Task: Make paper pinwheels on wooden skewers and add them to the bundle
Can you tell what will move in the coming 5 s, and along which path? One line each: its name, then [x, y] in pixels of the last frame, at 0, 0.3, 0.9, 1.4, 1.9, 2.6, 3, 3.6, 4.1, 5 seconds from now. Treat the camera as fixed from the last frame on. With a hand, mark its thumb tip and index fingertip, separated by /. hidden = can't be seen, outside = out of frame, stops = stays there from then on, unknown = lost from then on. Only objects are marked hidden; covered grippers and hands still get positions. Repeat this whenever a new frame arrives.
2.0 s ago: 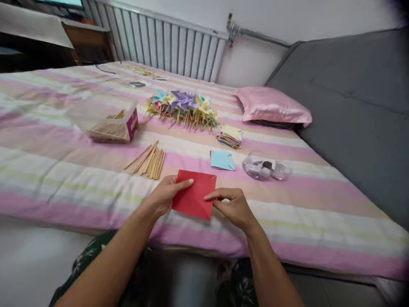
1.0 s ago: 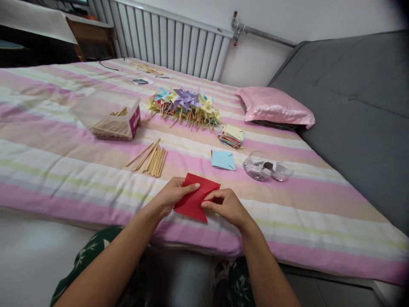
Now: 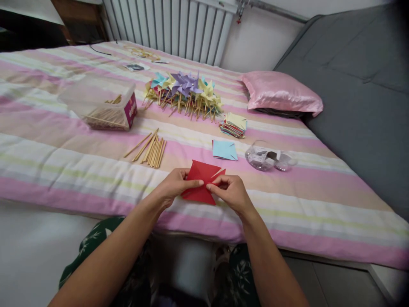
red pinwheel paper: [203, 182] [203, 183] [202, 173] [210, 175] [207, 179] [189, 166] [194, 173] [199, 172] stops
left hand: [206, 183]/[207, 180] [208, 183]/[207, 180] [208, 172]/[205, 165] [213, 179]/[211, 179] [211, 179]/[208, 173] [190, 164]/[187, 161] [195, 172]/[193, 170] [202, 173]/[200, 170] [206, 175]/[202, 172] [206, 175]/[204, 173]
right hand: [207, 186]/[211, 190] [208, 185]/[210, 190] [211, 174]/[216, 166] [217, 173]/[218, 175] [215, 176]/[215, 177] [214, 183]/[212, 170] [199, 193]/[196, 188] [205, 179]/[204, 181] [208, 177]/[209, 182] [207, 178]/[209, 183]

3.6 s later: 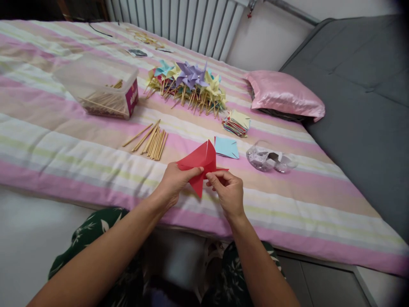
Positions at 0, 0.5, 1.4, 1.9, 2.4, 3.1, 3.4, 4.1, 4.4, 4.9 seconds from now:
red pinwheel paper: [203, 167] [206, 168] [206, 168] [205, 167] [206, 166] [216, 177] [213, 184] [204, 173] [193, 161] [199, 167]
left hand: [206, 168]/[203, 164] [209, 170]/[205, 167] [209, 170]/[207, 168] [210, 170]/[208, 168] [209, 169]/[206, 166] [207, 164]/[207, 173] [214, 179]/[213, 178] [206, 170]/[204, 166] [195, 158]/[190, 154] [200, 166]/[197, 164]
right hand: [208, 174]/[207, 176] [212, 172]/[211, 178] [210, 173]/[211, 179] [210, 174]/[213, 179] [210, 173]/[211, 169] [222, 173]/[224, 177] [215, 179]/[219, 184] [221, 172]/[219, 166] [217, 177]/[216, 167] [202, 183]/[200, 178]

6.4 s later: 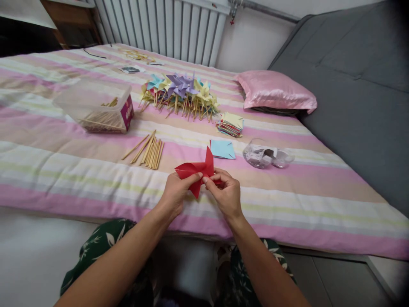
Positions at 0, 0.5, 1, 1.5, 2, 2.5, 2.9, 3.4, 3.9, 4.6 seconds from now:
red pinwheel paper: [201, 173] [202, 173] [209, 177] [207, 189] [205, 191] [188, 172] [195, 173] [199, 171] stops
left hand: [204, 173]/[202, 167] [202, 171]/[200, 169] [210, 176]/[209, 172] [208, 183]/[205, 185] [207, 189]/[200, 190] [189, 168]/[186, 168] [195, 173]/[191, 175] [201, 173]/[196, 177] [203, 174]/[198, 179] [204, 174]/[198, 180]
right hand: [205, 179]/[205, 182] [207, 177]/[223, 165] [213, 175]/[215, 180] [210, 184]/[216, 190] [207, 186]/[214, 194] [205, 187]/[200, 178] [198, 186]/[196, 183] [205, 178]/[205, 182] stops

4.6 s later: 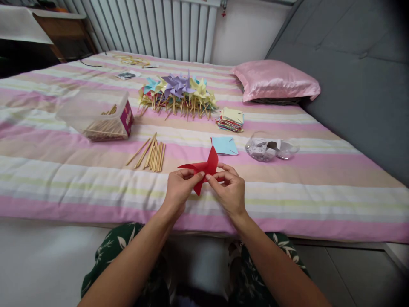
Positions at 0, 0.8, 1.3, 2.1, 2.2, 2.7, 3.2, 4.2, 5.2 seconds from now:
red pinwheel paper: [204, 171] [189, 162] [193, 160] [191, 162] [191, 162] [191, 161] [193, 161] [190, 163] [193, 168]
small metal pin: hidden hidden hidden hidden hidden hidden hidden [304, 138] [221, 171]
left hand: [207, 173]/[201, 179] [192, 163]/[185, 166] [195, 162]/[189, 163] [193, 162]/[186, 168] [193, 162]/[186, 168] [193, 162]/[186, 166] [194, 162]/[188, 165] [189, 165]/[184, 171] unknown
right hand: [209, 175]/[211, 179] [253, 154]/[259, 148] [295, 149]/[294, 138] [276, 158]/[277, 152] [277, 158]/[277, 153] [282, 155]/[279, 157] [287, 153]/[284, 153] [303, 142]/[301, 137] [225, 174]/[221, 171]

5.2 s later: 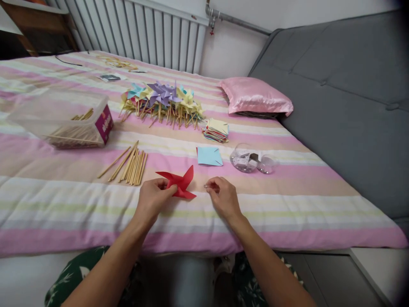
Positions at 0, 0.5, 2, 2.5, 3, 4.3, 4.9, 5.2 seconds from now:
red pinwheel paper: [176, 184] [178, 186] [182, 184] [190, 186] [189, 186] [192, 189] stops
small metal pin: [206, 186] [202, 186] [203, 186] [190, 196] [190, 193] [191, 195] hidden hidden
right hand: [210, 189]/[205, 186] [208, 187]/[202, 187] [205, 185]/[204, 184] [190, 197]/[190, 195] [192, 195]/[191, 193] [193, 195]/[192, 190] stops

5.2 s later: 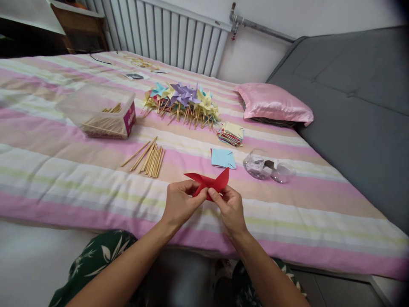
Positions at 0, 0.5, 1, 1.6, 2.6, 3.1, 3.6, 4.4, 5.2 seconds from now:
red pinwheel paper: [209, 185] [211, 187] [210, 187] [210, 189] [214, 195] [214, 194] [222, 192] [303, 207] [265, 223]
wooden skewer: hidden hidden hidden hidden hidden hidden [148, 154] [251, 198] [225, 202]
left hand: [208, 190]/[207, 194] [207, 191]/[207, 197] [212, 191]/[207, 193] [212, 194]/[205, 196] [158, 176]/[156, 175] [156, 171]/[154, 172] [157, 171]/[154, 175] [253, 235]/[237, 232] [223, 219]/[224, 216]
right hand: [210, 189]/[207, 184] [211, 188]/[208, 185] [211, 186]/[209, 185] [208, 190]/[207, 187] [215, 195]/[212, 192] [215, 194]/[213, 191] [222, 192]/[222, 189] [316, 210]/[295, 198] [266, 223]/[262, 222]

